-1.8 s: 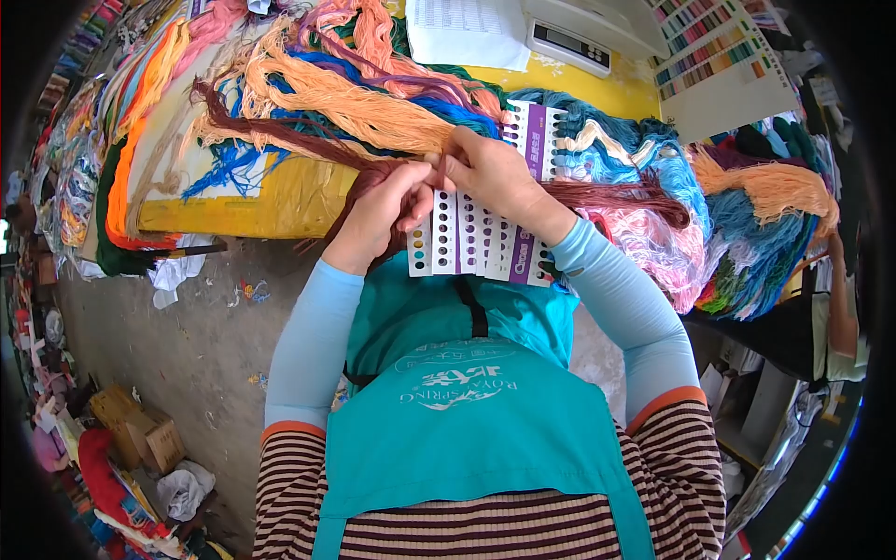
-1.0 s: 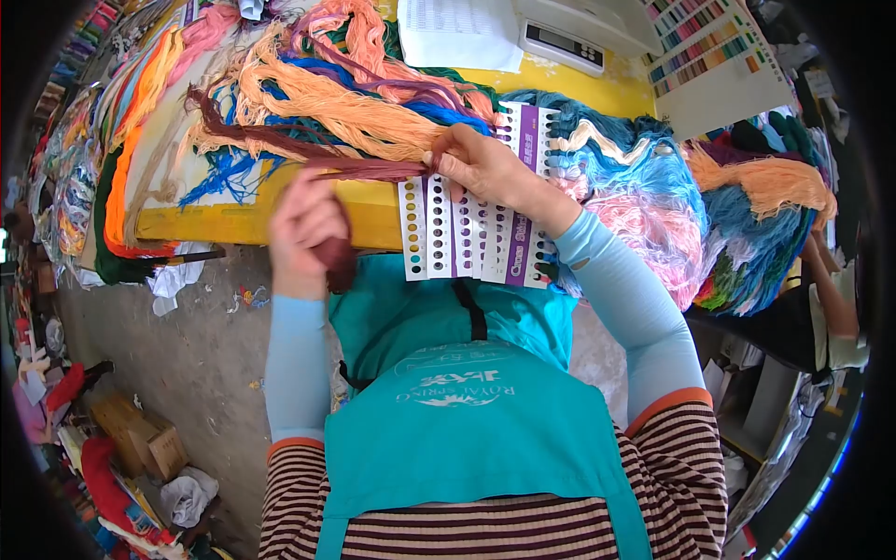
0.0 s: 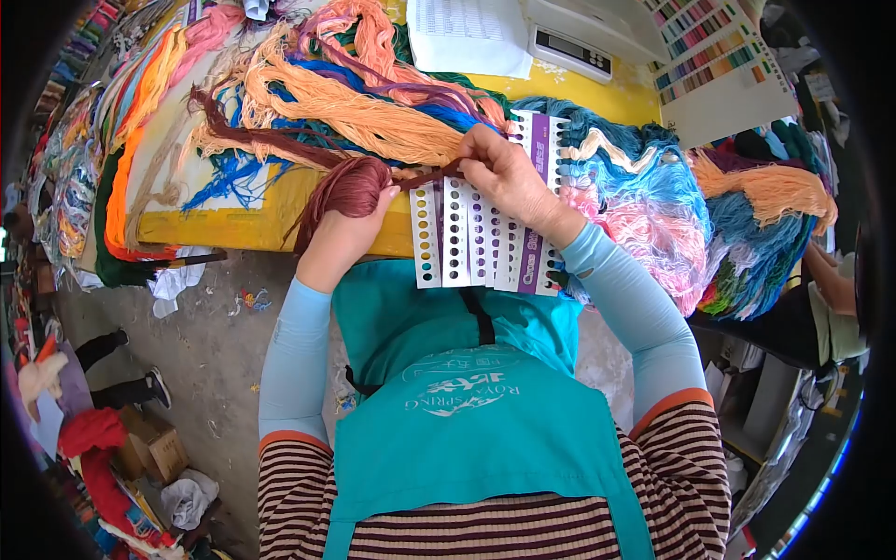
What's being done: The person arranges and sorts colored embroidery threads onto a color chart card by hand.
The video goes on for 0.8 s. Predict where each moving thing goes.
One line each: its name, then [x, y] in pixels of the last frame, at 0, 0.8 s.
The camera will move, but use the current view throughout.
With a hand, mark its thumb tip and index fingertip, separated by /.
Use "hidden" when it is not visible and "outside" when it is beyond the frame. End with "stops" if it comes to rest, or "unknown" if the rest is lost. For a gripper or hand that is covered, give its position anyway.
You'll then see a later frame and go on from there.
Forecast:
large brown thread hank: [347, 189] [188, 215]
small brown thread bunch: [417, 178] [317, 151]
left hand: [394, 187]/[386, 179] [188, 138]/[200, 143]
right hand: [462, 172]/[464, 160] [449, 187]/[451, 168]

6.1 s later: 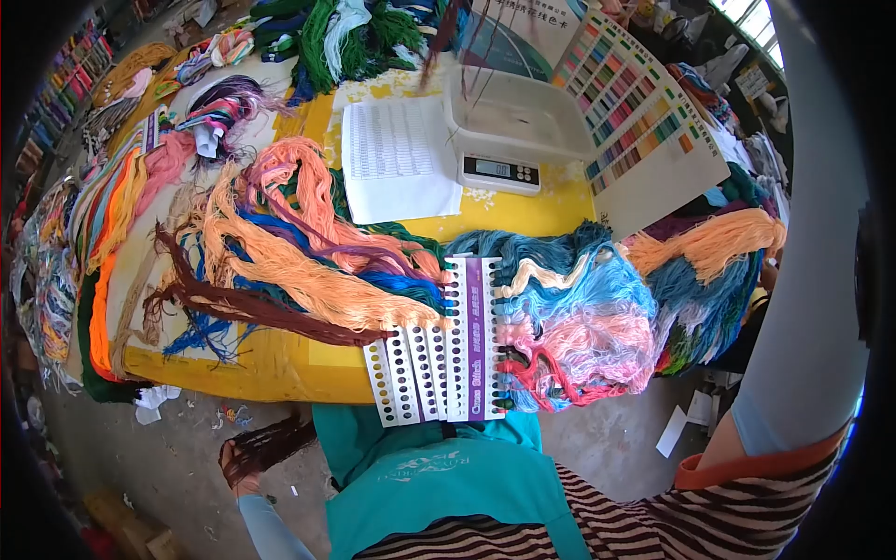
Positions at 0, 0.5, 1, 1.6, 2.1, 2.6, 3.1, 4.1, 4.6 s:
large brown thread hank: hidden hidden [263, 440] [249, 432] [260, 454] [277, 446] [258, 427] [279, 453] [347, 384]
small brown thread bunch: hidden hidden [524, 109] [522, 129] [522, 129] [522, 129] [522, 129] [519, 128] [496, 169]

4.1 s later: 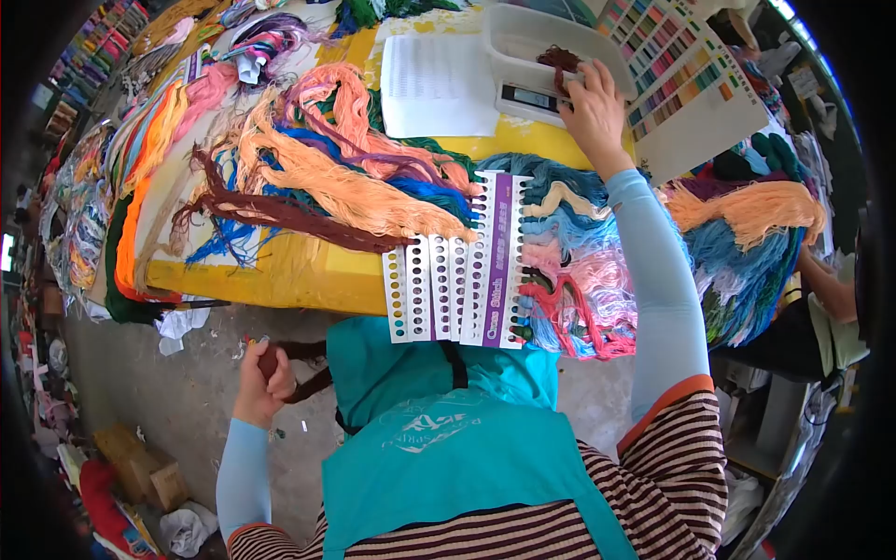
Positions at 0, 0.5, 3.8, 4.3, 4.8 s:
large brown thread hank: [280, 361] [349, 263] hidden [278, 348] [294, 341]
small brown thread bunch: [560, 64] [528, 84] hidden [558, 62] [568, 67]
left hand: [264, 340]/[281, 363] [326, 212]/[369, 181] unknown
right hand: [569, 104]/[572, 88] [492, 133]/[478, 137] unknown

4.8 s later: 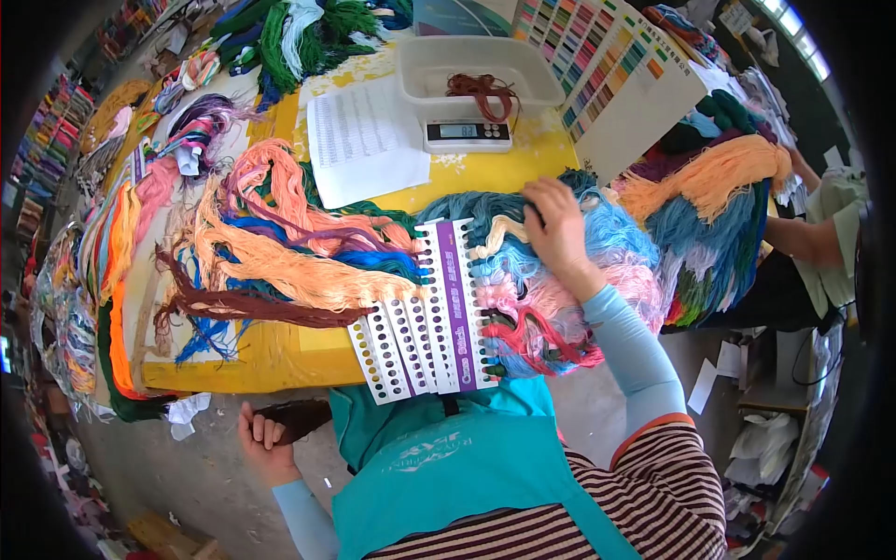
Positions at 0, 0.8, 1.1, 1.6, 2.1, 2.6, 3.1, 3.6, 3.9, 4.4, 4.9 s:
large brown thread hank: [291, 417] [312, 387] [312, 385] [313, 381] [309, 382] [355, 376] [358, 371] [361, 370] stops
small brown thread bunch: [482, 92] [482, 92] [482, 92] [481, 92] [482, 95] [434, 233] [433, 261] stops
left hand: [238, 416]/[244, 404] [294, 358]/[311, 349] [296, 356]/[313, 348] [298, 353]/[316, 348] [295, 355]/[312, 350] [402, 364]/[419, 365] [411, 351]/[423, 333] [412, 350]/[422, 333] [411, 346]/[422, 335] [404, 342]/[417, 331] [367, 337]/[379, 334]
right hand: [534, 206]/[531, 189] [533, 199]/[534, 184] [522, 140]/[525, 116] [504, 131]/[504, 107] [500, 135]/[500, 126] [414, 343]/[397, 339] [440, 349]/[437, 347] [433, 349]/[433, 351] [440, 344]/[437, 344] [434, 338]/[426, 338] [485, 303]/[481, 309]

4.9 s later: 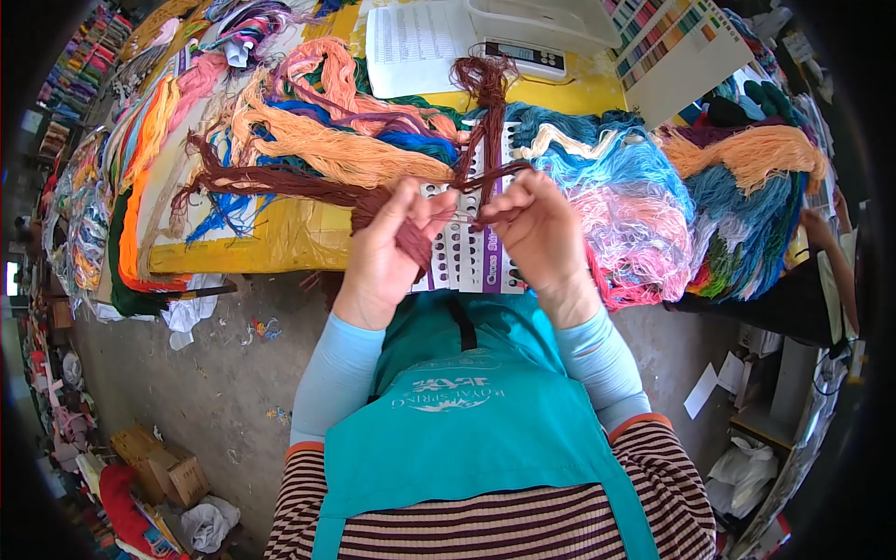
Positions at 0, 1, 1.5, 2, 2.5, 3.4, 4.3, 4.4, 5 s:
large brown thread hank: [392, 224] [232, 367] [251, 367] [336, 247] [354, 218] [373, 195] [339, 206] [340, 204] [381, 202]
small brown thread bunch: [487, 123] [725, 217] [657, 185] [609, 225] [585, 217] [590, 209] [593, 206] [592, 206] [586, 201]
left hand: [402, 188]/[415, 190] [150, 377]/[156, 372] [173, 344]/[178, 304] [401, 233]/[401, 193] [402, 198]/[409, 215] [421, 183]/[431, 182] [381, 187]/[389, 189] [383, 185]/[391, 190] [438, 187]/[441, 181]
right hand: [530, 177]/[525, 182] [838, 142]/[836, 142] [674, 69]/[650, 77] [423, 226]/[417, 228] [419, 217]/[416, 201] [442, 180]/[444, 173] [433, 187]/[439, 179] [426, 187]/[437, 179] [424, 184]/[427, 168]

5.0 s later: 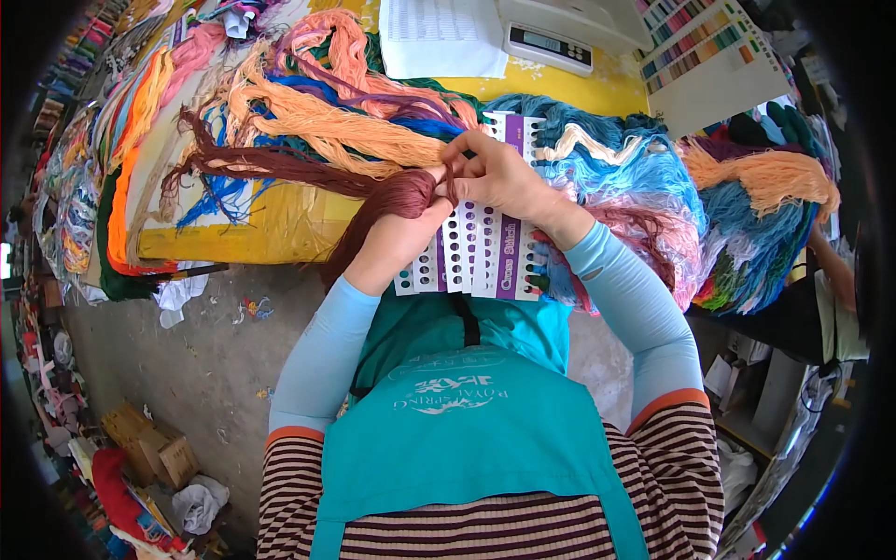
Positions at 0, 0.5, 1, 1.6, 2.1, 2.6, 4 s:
large brown thread hank: [395, 199] [333, 260] [306, 224] [340, 205] [220, 197] [206, 208] [329, 252]
small brown thread bunch: [616, 218] [371, 183] [392, 194] [418, 184] [341, 191] [334, 144] [315, 130]
left hand: [459, 187]/[462, 179] [272, 207]/[279, 204] [351, 225]/[341, 202] [381, 200]/[373, 193] [247, 184]/[253, 184] [181, 114]/[203, 106] [329, 218]/[363, 189]
right hand: [443, 180]/[445, 161] [437, 170]/[446, 162] [454, 192]/[448, 177] [462, 174]/[459, 164] [443, 202]/[447, 176] [444, 195]/[448, 173] [374, 221]/[376, 219]

